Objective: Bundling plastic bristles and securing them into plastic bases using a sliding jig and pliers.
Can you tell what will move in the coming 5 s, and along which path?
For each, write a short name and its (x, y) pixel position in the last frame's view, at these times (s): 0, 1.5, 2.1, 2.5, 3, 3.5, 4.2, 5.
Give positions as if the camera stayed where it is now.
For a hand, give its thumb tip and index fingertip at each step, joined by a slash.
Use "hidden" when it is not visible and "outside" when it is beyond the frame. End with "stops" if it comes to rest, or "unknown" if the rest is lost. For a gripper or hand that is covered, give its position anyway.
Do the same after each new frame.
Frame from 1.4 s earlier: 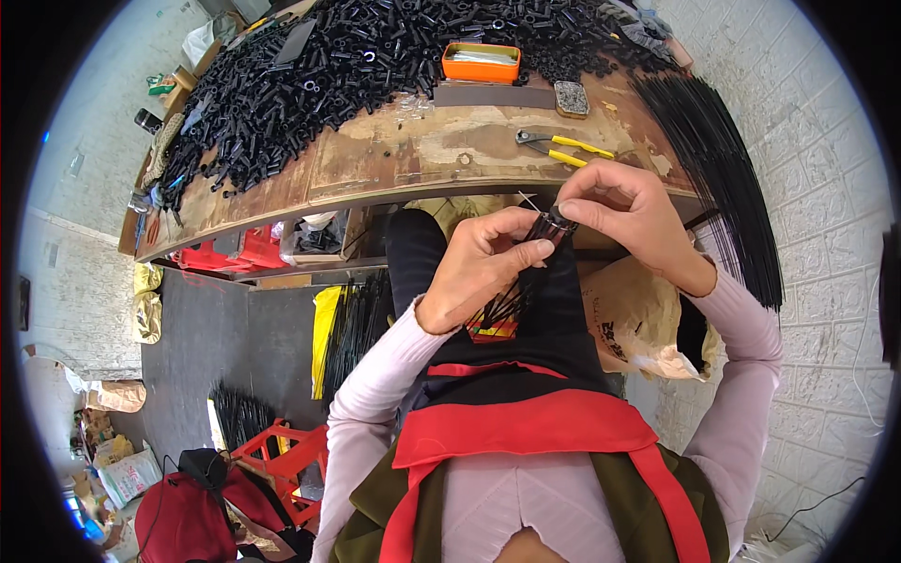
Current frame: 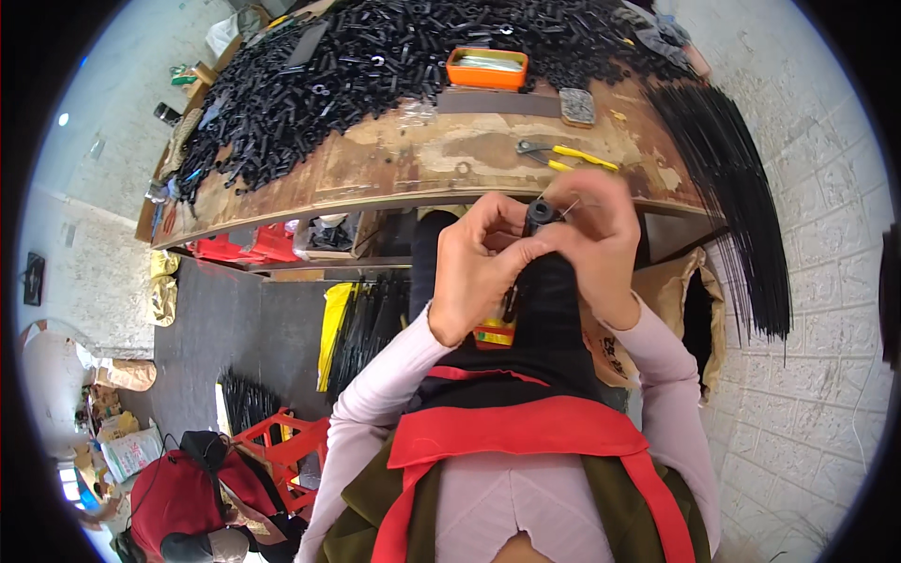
yellow-handled pliers: (559, 155) (559, 155) (573, 164) (507, 255) (510, 315) (537, 318) (525, 284) (588, 158)
black bristle bundle with plastic base: (529, 239) (435, 191) (453, 196) (445, 245) (425, 307) (456, 274) (455, 261) (436, 208)
left hand: (544, 242)/(530, 213) (451, 188)/(454, 168) (481, 205)/(488, 194) (464, 246)/(478, 209) (460, 345)/(473, 277) (478, 296)/(505, 261) (481, 277)/(487, 258) (429, 204)/(467, 183)
right hand: (547, 226)/(563, 177) (525, 212)/(532, 206) (564, 177)/(555, 175) (526, 250)/(495, 203) (536, 344)/(509, 309) (549, 369)/(530, 337) (538, 298)/(527, 281) (588, 171)/(589, 154)

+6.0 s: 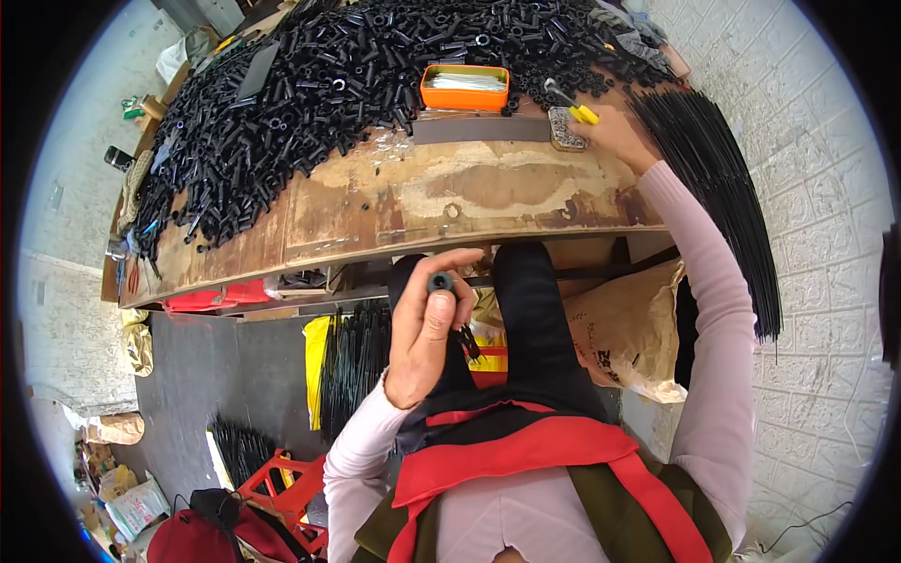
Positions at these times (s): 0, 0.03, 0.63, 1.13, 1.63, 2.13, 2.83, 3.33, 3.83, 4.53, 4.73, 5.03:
yellow-handled pliers: (577, 108) (578, 108) (590, 258) (587, 332) (581, 340) (572, 347) (559, 349) (555, 377) (562, 376) (568, 372) (561, 368) (577, 352)
black bristle bundle with plastic base: (445, 290) (448, 296) (486, 333) (490, 348) (492, 343) (493, 341) (455, 320) (477, 340) (476, 340) (483, 348) (473, 345) (493, 335)
left hand: (451, 295)/(471, 256) (456, 306)/(474, 262) (478, 323)/(512, 282) (479, 343)/(514, 306) (486, 347)/(518, 306) (488, 344)/(521, 301) (435, 312)/(481, 274) (458, 334)/(495, 334) (459, 343)/(492, 337) (476, 362)/(498, 342) (460, 349)/(496, 341) (485, 347)/(513, 325)
right hand: (569, 126)/(574, 125) (568, 124)/(574, 126) (560, 268)/(553, 266) (533, 335)/(537, 324) (524, 344)/(531, 329) (525, 342)/(528, 331) (551, 351)/(554, 349) (550, 377)/(526, 350) (557, 381)/(537, 356) (562, 381)/(556, 376) (563, 380)/(544, 358) (571, 371)/(553, 339)

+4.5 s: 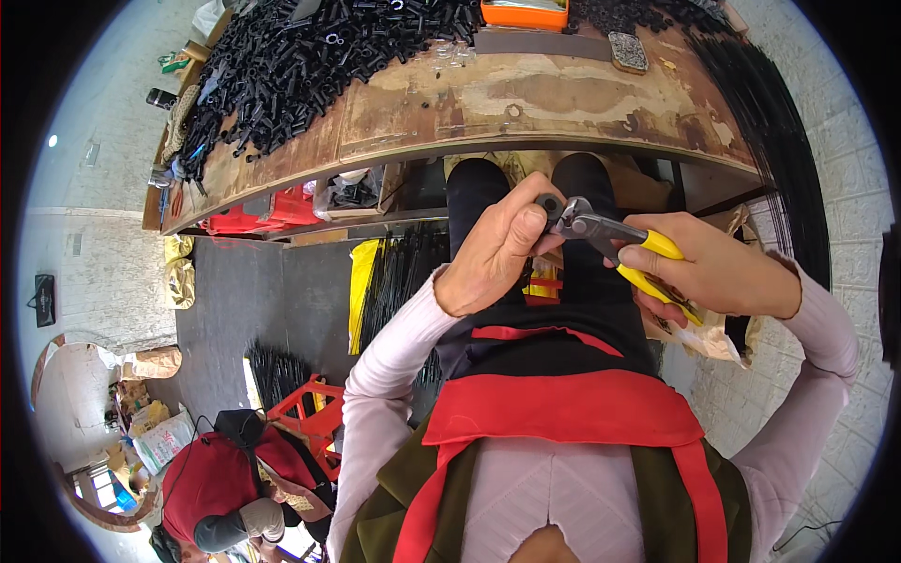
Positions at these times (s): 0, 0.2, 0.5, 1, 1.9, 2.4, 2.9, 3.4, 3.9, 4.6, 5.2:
yellow-handled pliers: (633, 253) (626, 247) (643, 232) (639, 111) (656, 119) stops
black bristle bundle with plastic base: (546, 214) (536, 209) (557, 201) (255, 242) hidden hidden hidden hidden hidden hidden hidden
bunch of long black bristles: hidden hidden hidden hidden hidden hidden (785, 96) (749, 3) (487, 77) (539, 112) (553, 83)
left hand: (541, 214)/(560, 221) (523, 200)/(558, 217) (551, 196)/(576, 205) (93, 139)/(130, 93) (437, 239)/(441, 225) (641, 303)/(644, 292) (616, 300)/(629, 290) (638, 266)/(650, 260) (496, 134)/(528, 141) (528, 80)/(578, 89) (573, 119)/(598, 125)
right hand: (626, 266)/(617, 268) (627, 265)/(606, 246) (635, 257)/(617, 227) (643, 121)/(651, 110) (776, 145)/(784, 144) (780, 137)/(788, 130) (791, 116)/(795, 126) outside/(747, 6) outside/(586, 16) outside outside

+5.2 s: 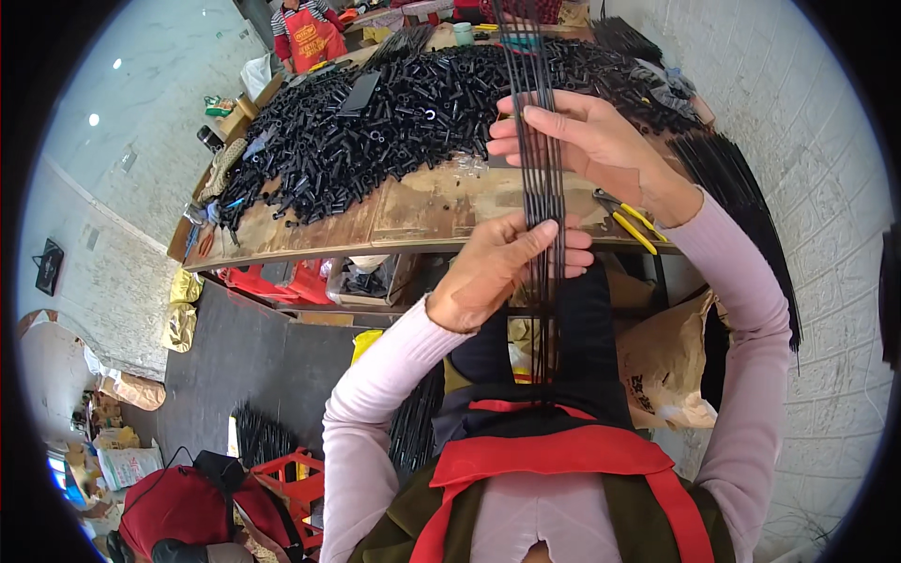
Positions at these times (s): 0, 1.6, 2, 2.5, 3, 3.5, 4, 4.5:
bunch of long black bristles: (542, 190) (529, 216) (529, 201) (528, 207) (532, 182) (527, 167) (527, 177) (526, 196)
thin straight metal wire: hidden hidden hidden hidden hidden hidden (540, 128) (540, 154)
left hand: (554, 214)/(573, 219) (502, 176)/(511, 169) (510, 187)/(513, 160) (519, 162)/(524, 150) (527, 194)/(534, 177) (535, 202)/(545, 173) (534, 179)/(536, 159) (527, 169)/(532, 156)
right hand: (530, 111)/(500, 107) (519, 239)/(510, 235) (519, 241)/(511, 233) (519, 240)/(509, 233) (554, 170)/(554, 174) (532, 122)/(535, 122) (566, 134)/(553, 121) (590, 191)/(545, 151)

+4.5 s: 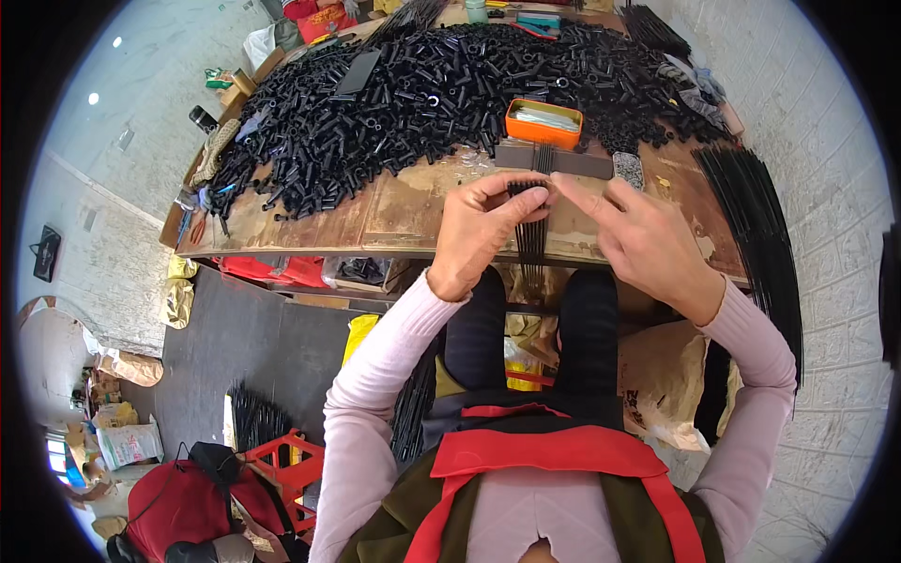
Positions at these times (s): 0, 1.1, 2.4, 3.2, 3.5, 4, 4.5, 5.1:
thin straight metal wire: (555, 179) (534, 187) (547, 302) (538, 295) (540, 292) (547, 283) (555, 274) (559, 276)
left hand: (538, 194)/(545, 176) (526, 200)/(535, 182) (525, 274)/(563, 228) stops
right hand: (609, 227)/(562, 179) (585, 201)/(556, 177) (549, 122)/(551, 120) (590, 165)/(573, 150) (586, 163)/(569, 149) (573, 153)/(568, 147) (575, 153)/(571, 146) (550, 118)/(553, 118)

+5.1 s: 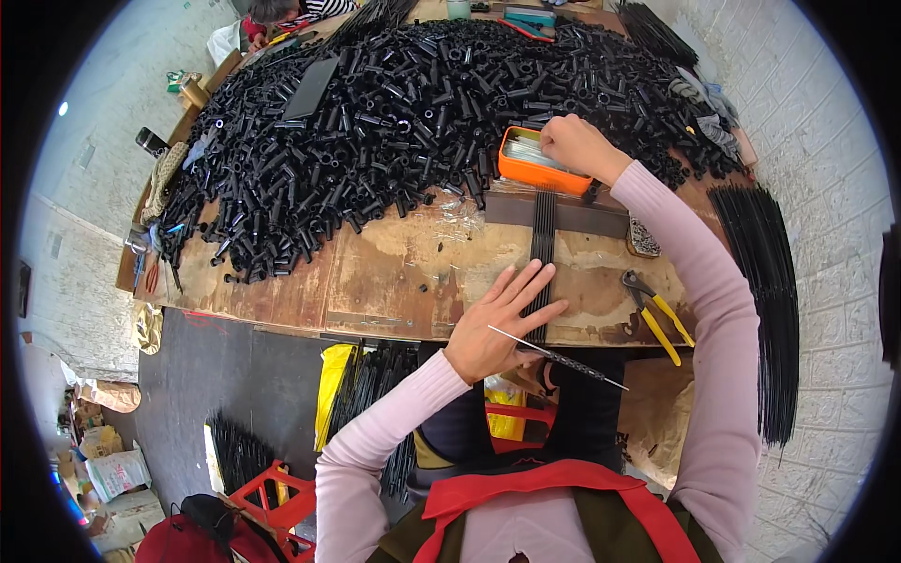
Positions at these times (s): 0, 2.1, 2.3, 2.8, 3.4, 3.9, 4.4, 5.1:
bunch of long black bristles: (539, 289) hidden (523, 341) (525, 309) (601, 481) (574, 385) (560, 345) (535, 374)
thin straight metal wire: (558, 358) hidden (487, 475) (521, 502) (584, 545) hidden hidden hidden
right hand: (549, 146)/(552, 145) (561, 196)/(554, 189) (545, 181)/(534, 164) (520, 379)/(501, 351) (731, 502)/(674, 450) (664, 285)/(670, 251) (558, 377)/(540, 383) (532, 364)/(525, 362)

